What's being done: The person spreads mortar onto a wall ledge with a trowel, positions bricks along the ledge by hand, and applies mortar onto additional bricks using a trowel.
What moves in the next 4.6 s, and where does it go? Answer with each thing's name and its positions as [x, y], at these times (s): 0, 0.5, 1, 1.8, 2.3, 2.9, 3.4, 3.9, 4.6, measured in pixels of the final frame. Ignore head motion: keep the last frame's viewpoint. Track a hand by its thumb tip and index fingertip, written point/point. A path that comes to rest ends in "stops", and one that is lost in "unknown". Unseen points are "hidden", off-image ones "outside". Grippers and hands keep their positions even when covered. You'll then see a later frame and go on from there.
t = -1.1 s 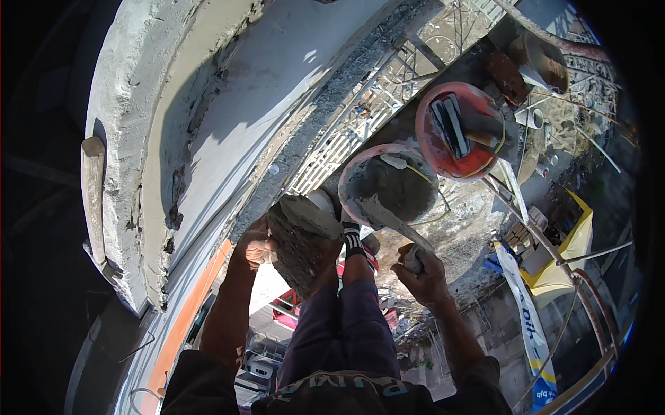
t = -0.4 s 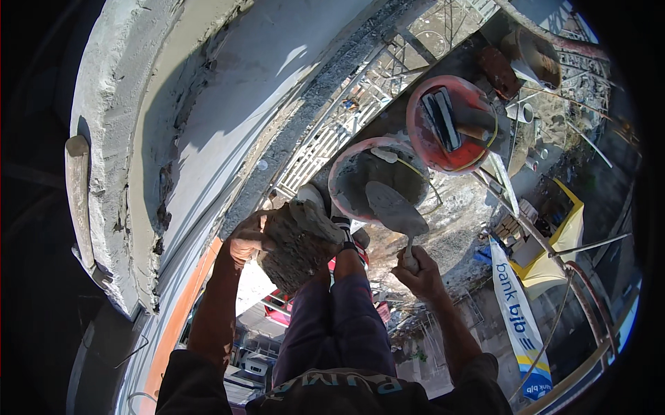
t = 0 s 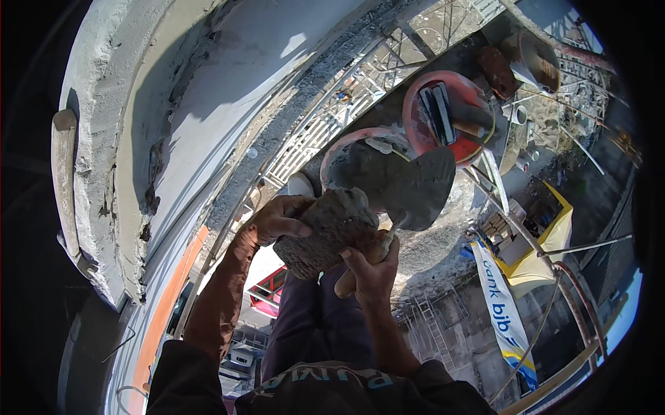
dark brown brick: [326, 233] [356, 227] [336, 249] [348, 266] [321, 256] [314, 259] [323, 273] [330, 261] [341, 258]
metal trowel with wooden handle: [414, 199] [446, 208] [445, 236] [379, 192] [373, 167] [368, 207] [348, 221] [393, 268] [381, 241]
left hand: [306, 234]/[325, 208] [312, 256]/[325, 220] [288, 244]/[308, 215] [309, 256]/[331, 225] [278, 253]/[297, 223] [277, 251]/[296, 219] [275, 249]/[309, 214] [288, 234]/[325, 199] [310, 233]/[343, 202]
right hand: [346, 252]/[372, 232] [385, 250]/[409, 228] [420, 273]/[432, 265] [380, 233]/[393, 224] [372, 192]/[377, 187] [386, 252]/[388, 237] [356, 236]/[357, 221] [399, 272]/[408, 256] [385, 260]/[389, 245]

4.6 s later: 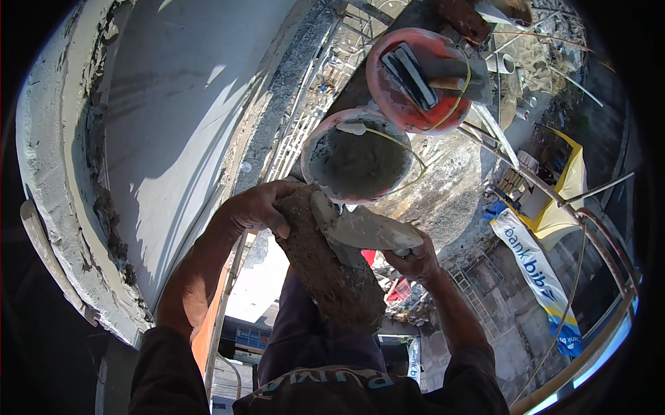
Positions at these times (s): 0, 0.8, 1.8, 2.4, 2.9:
dark brown brick: [327, 261] [304, 236] [291, 234] [288, 201] [184, 176]
metal trowel with wooden handle: [374, 231] [420, 237] [411, 259] [378, 167] hidden
left hand: [283, 243]/[320, 199] [247, 222]/[279, 179] [235, 226]/[259, 189] [219, 253]/[239, 215] [159, 265]/[177, 204]
right hand: [384, 251]/[384, 233] [422, 257]/[429, 241] [427, 269]/[433, 260] [349, 218]/[361, 200] [232, 267]/[257, 205]

